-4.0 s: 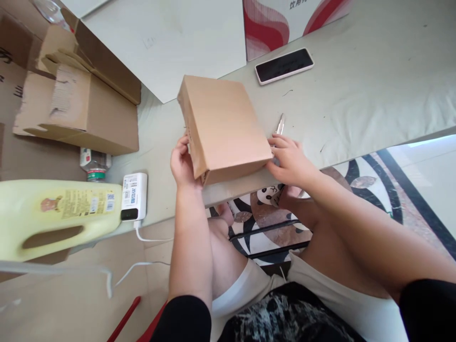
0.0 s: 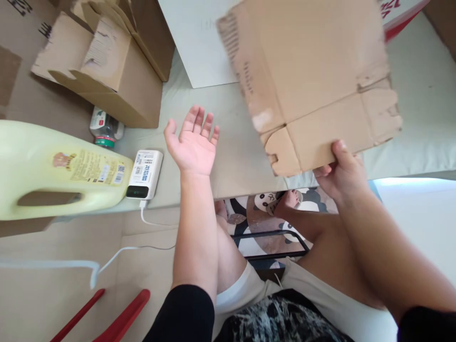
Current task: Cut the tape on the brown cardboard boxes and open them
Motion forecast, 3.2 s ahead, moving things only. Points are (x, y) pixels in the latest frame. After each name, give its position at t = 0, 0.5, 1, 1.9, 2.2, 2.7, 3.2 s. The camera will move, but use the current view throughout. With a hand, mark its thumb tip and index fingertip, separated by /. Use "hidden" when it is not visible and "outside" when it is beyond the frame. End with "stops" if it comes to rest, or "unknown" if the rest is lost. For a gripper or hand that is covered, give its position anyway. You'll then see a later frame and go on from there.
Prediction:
brown cardboard box: (107, 74) (107, 74) (107, 74) (107, 74) (138, 80) (242, 147) (263, 157)
left hand: (164, 116)/(195, 109) (169, 116)/(199, 112) (174, 111)/(203, 110) (118, 142)/(131, 138) (125, 146)/(138, 147) (145, 128)/(174, 119) (186, 116)/(221, 119)

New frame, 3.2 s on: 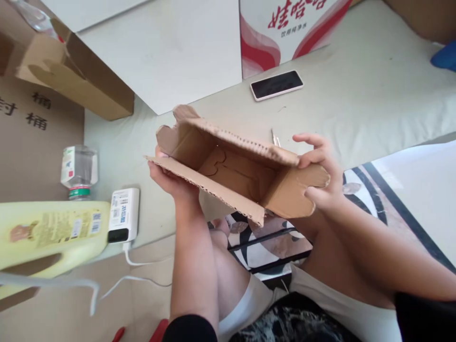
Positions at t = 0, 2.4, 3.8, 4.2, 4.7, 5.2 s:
brown cardboard box: (239, 171) (228, 113) (230, 159) stops
white utility knife: (275, 140) (275, 140) (275, 140) (275, 140) (282, 163) (289, 182)
left hand: (131, 164)/(174, 154) (179, 154)/(188, 155) (201, 158)/(196, 138) stops
right hand: (296, 186)/(294, 170) (289, 166)/(263, 150) (268, 204)/(254, 190) (276, 164)/(274, 153) (287, 168)/(271, 158) unknown

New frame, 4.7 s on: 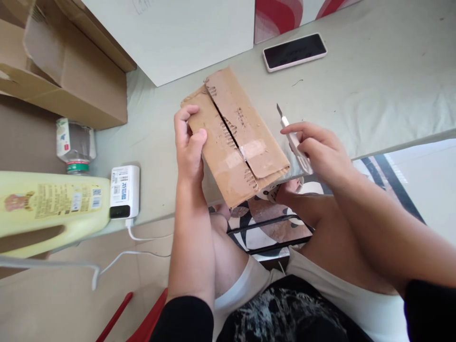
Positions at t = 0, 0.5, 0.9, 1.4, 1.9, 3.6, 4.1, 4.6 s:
brown cardboard box: (235, 136) (235, 135) (235, 136) (234, 136) (235, 137) (232, 132) (243, 117) (241, 118)
white utility knife: (294, 141) (305, 157) hidden (303, 190) (327, 188) (289, 123) hidden hidden
left hand: (202, 127)/(196, 111) (202, 130)/(196, 112) (205, 132)/(198, 112) (203, 124)/(199, 111) (203, 129)/(199, 113) (199, 141)/(191, 106) (248, 174)/(221, 105) (220, 161)/(203, 114)

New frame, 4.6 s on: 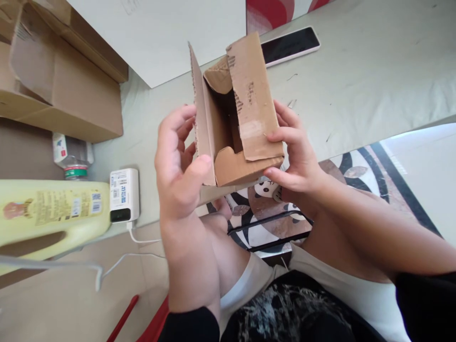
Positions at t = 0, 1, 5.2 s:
brown cardboard box: (237, 114) (227, 116) (217, 125)
left hand: (216, 158)/(197, 111) (175, 164)/(174, 146) (144, 138)/(166, 135)
right hand: (253, 176)/(254, 136) (256, 176)/(255, 138) (308, 105)/(302, 104)

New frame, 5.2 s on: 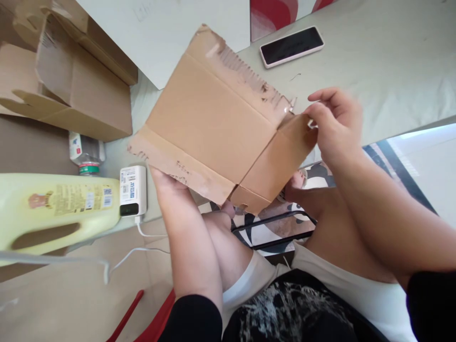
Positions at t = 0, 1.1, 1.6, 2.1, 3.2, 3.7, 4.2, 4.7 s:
brown cardboard box: (221, 123) (213, 116) (413, 21) hidden hidden hidden hidden hidden
brown cardboard box: (75, 90) (75, 90) (75, 90) (75, 90) (75, 90) (84, 96) (238, 158) (233, 145)
left hand: (153, 136)/(172, 133) (169, 134)/(167, 132) (134, 149)/(148, 147) (135, 135)/(152, 139) (103, 161)/(113, 172) (105, 162)/(115, 175) (70, 172)/(89, 154) (93, 172)/(179, 126)
right hand: (309, 103)/(304, 102) (262, 143)/(271, 145) outside outside (59, 132)/(47, 126) (71, 122)/(68, 121) (238, 137)/(242, 125) (281, 131)/(304, 76)

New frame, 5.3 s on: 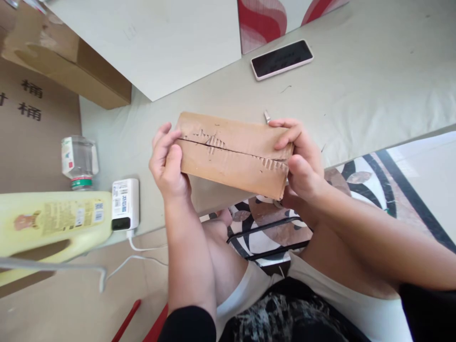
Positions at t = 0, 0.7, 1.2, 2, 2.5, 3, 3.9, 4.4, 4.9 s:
brown cardboard box: (232, 157) (186, 105) (228, 120) (209, 144) (211, 144) (217, 143) (214, 142) (211, 143) (206, 146)
white utility knife: (268, 119) (268, 119) (268, 119) (268, 119) (268, 119) (284, 107) (271, 224) (279, 211) (290, 208)
right hand: (286, 159)/(274, 151) (264, 161)/(239, 141) (276, 151)/(255, 142) (252, 181)/(236, 168) (270, 149)/(269, 132) (273, 163)/(264, 145) (270, 215)/(262, 224) (268, 206)/(260, 212) (271, 203)/(262, 208)

